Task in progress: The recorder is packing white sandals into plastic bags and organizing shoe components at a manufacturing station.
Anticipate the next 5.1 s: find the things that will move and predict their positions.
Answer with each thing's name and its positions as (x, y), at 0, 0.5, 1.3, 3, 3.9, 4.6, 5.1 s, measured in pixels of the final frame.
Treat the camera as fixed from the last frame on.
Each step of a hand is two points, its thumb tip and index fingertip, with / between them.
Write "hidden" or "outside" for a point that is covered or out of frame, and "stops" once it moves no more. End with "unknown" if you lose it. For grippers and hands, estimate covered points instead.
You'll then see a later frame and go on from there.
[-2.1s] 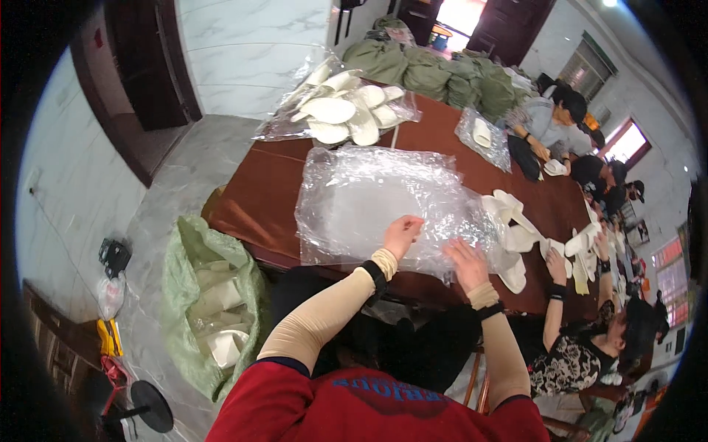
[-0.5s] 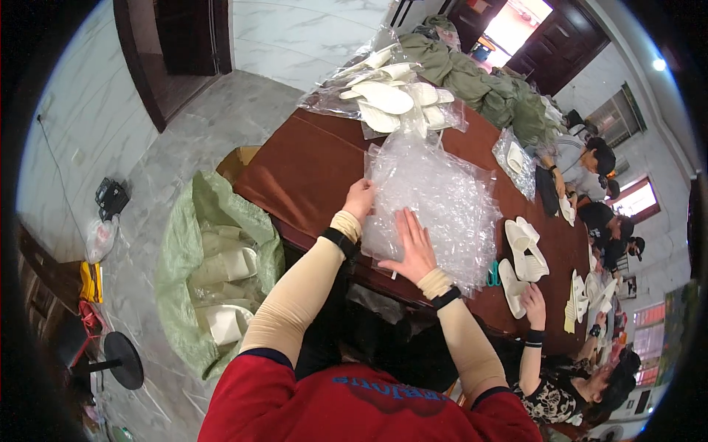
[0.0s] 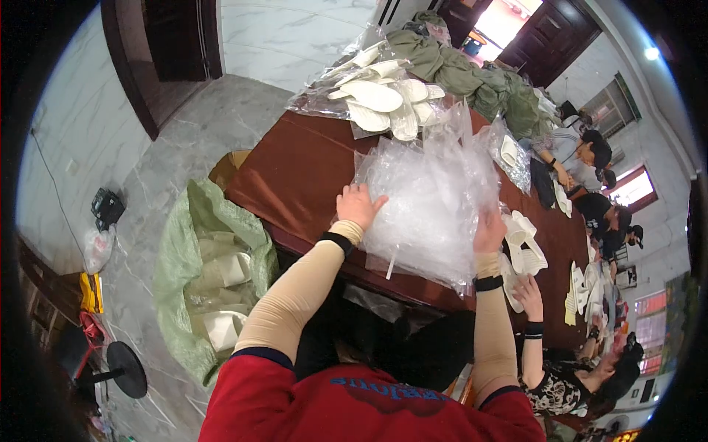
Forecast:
clear plastic bag: (442, 182) (448, 207) (445, 201) (449, 215) (467, 215) (524, 206) (540, 166)
left hand: (383, 200)/(365, 186) (387, 190)/(393, 171) (388, 216)/(396, 192) (383, 172)/(387, 152) (385, 241)/(395, 215) (389, 239)/(401, 215) (391, 237)/(401, 214)
right hand: (480, 213)/(486, 197) (424, 247)/(413, 228) (429, 227)/(430, 208) (436, 191)/(436, 184) (515, 213)/(513, 214) (568, 205)/(570, 209) (614, 185)/(610, 172)

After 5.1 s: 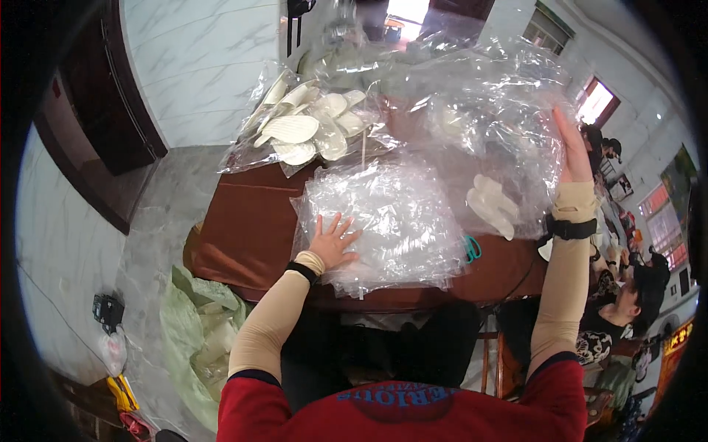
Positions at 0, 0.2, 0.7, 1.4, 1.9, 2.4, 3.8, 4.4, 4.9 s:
clear plastic bag: (465, 133) (409, 176) (378, 227) (378, 230) (376, 231) (376, 231) hidden hidden hidden
clear plastic bag: (277, 127) (277, 127) (277, 127) (277, 127) (277, 127) (278, 131) (381, 213) (383, 228) (371, 224)
pair of white sandals: (289, 126) (289, 126) (289, 126) (289, 126) (289, 126) (287, 129) (474, 193) stops
left hand: (356, 256)/(358, 230) (353, 258)/(356, 231) (318, 226)/(317, 207) (342, 234)/(334, 198) (348, 260)/(346, 230) unknown
right hand: (555, 116)/(545, 104) (503, 134)/(493, 133) (439, 197)/(443, 202) (434, 198)/(453, 179) (405, 187)/(403, 178) (321, 131)/(336, 130) (351, 267)/(349, 257) (343, 249)/(349, 244) (436, 231)/(432, 229)

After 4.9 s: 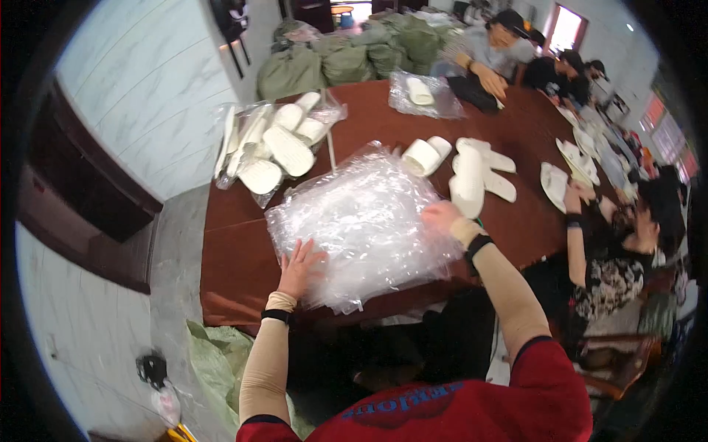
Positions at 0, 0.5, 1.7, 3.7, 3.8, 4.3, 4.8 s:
clear plastic bag: (360, 227) (379, 225) (379, 225) hidden hidden hidden hidden
clear plastic bag: (285, 150) (285, 150) (336, 113) (362, 210) (360, 212) (377, 213) (361, 224)
pair of white sandals: (285, 148) (285, 148) (335, 115) (295, 200) (295, 200) (294, 201) (405, 96)
left hand: (322, 274)/(323, 254) (339, 265)/(342, 248) (332, 269)/(330, 251) (301, 240)/(298, 232) (321, 247)/(318, 229) (329, 266)/(329, 248) (317, 260)/(314, 232)
right hand: (426, 216)/(423, 214) (511, 155)/(510, 152) (367, 56)/(358, 54) (327, 249)/(324, 231) (333, 242)/(331, 225) (295, 219)/(285, 201) (428, 94)/(432, 90)

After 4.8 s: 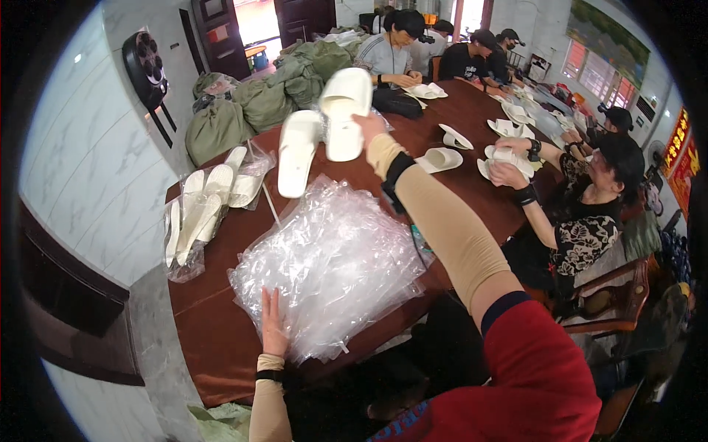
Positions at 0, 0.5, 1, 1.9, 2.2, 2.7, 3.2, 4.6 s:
pair of white sandals: (323, 130) (386, 168) stops
clear plastic bag: hidden hidden hidden outside outside outside outside (327, 272)
pair of white sandals: hidden hidden hidden outside outside outside outside (324, 275)
left hand: (287, 320)/(274, 293) (262, 316)/(253, 300) (279, 309)/(270, 284) (268, 315)/(250, 299) outside/(195, 437) outside outside (272, 305)/(263, 295)
right hand: (344, 122)/(347, 116) (371, 284)/(354, 272) (372, 259)/(347, 255) (356, 300)/(335, 282) (357, 288)/(335, 272) unknown

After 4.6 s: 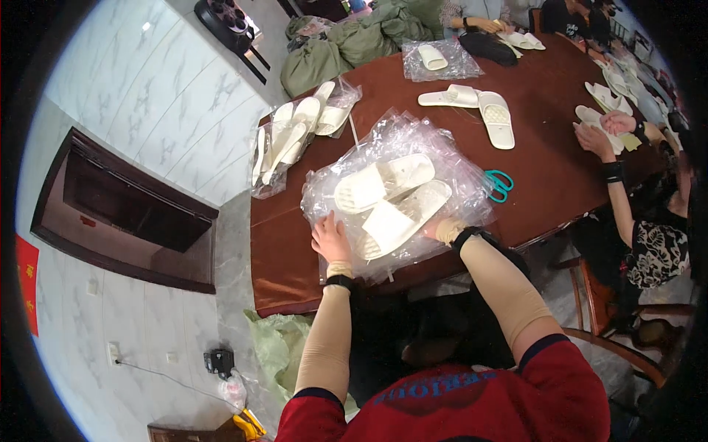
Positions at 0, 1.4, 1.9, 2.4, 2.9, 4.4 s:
pair of white sandals: (393, 202) (419, 202) (511, 115) stops
clear plastic bag: hidden hidden hidden hidden (281, 376) (305, 361)
pair of white sandals: hidden hidden hidden hidden (280, 371) (310, 352)
left hand: (339, 222)/(332, 212) (352, 234)/(341, 223) (349, 235)/(340, 223) (340, 225)/(333, 217) (282, 248)/(289, 236) (326, 362)/(321, 360)
right hand: (409, 230)/(409, 209) (447, 181)/(441, 158) (540, 107)/(537, 96) (421, 243)/(405, 227) (346, 322)/(341, 302) (408, 257)/(406, 251)

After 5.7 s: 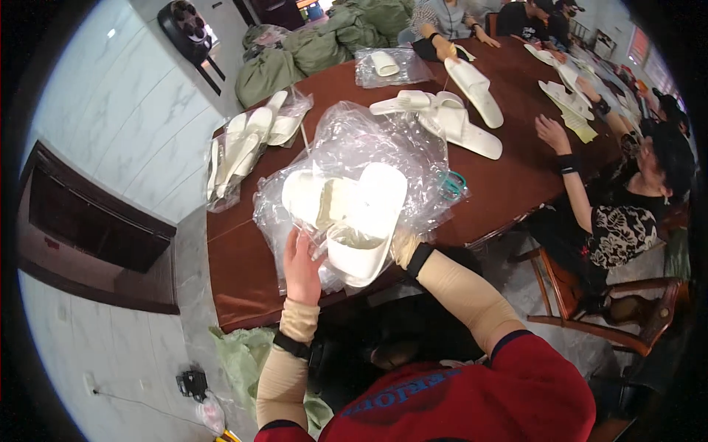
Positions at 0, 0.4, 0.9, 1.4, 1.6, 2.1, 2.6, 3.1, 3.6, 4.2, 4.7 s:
clear plastic bag: (354, 199) (347, 213) (336, 219) (330, 226) (324, 230) (339, 225) (331, 229) (337, 220) (340, 223) (334, 216) (297, 257)
pair of white sandals: (348, 215) (350, 232) (350, 232) (350, 232) (350, 232) (355, 228) (350, 233) (359, 234) (471, 170) (483, 148) (483, 148)
left hand: (300, 234)/(300, 222) (307, 224)/(296, 209) (314, 235)/(306, 220) (315, 235)/(306, 221) (315, 235)/(306, 220) (317, 235)/(307, 221) (321, 232)/(311, 218) (316, 236)/(311, 220) (318, 239)/(311, 222) (293, 227)/(281, 211) (262, 234)/(260, 229)
right hand: (380, 191)/(370, 190) (441, 162)/(435, 160) (403, 200)/(401, 194) (403, 182)/(403, 178) (405, 196)/(398, 198) (388, 218)/(385, 188) (376, 220)/(367, 213) (382, 229)/(373, 221) (502, 153)/(487, 148) (397, 209)/(379, 188) (319, 336)/(311, 333)

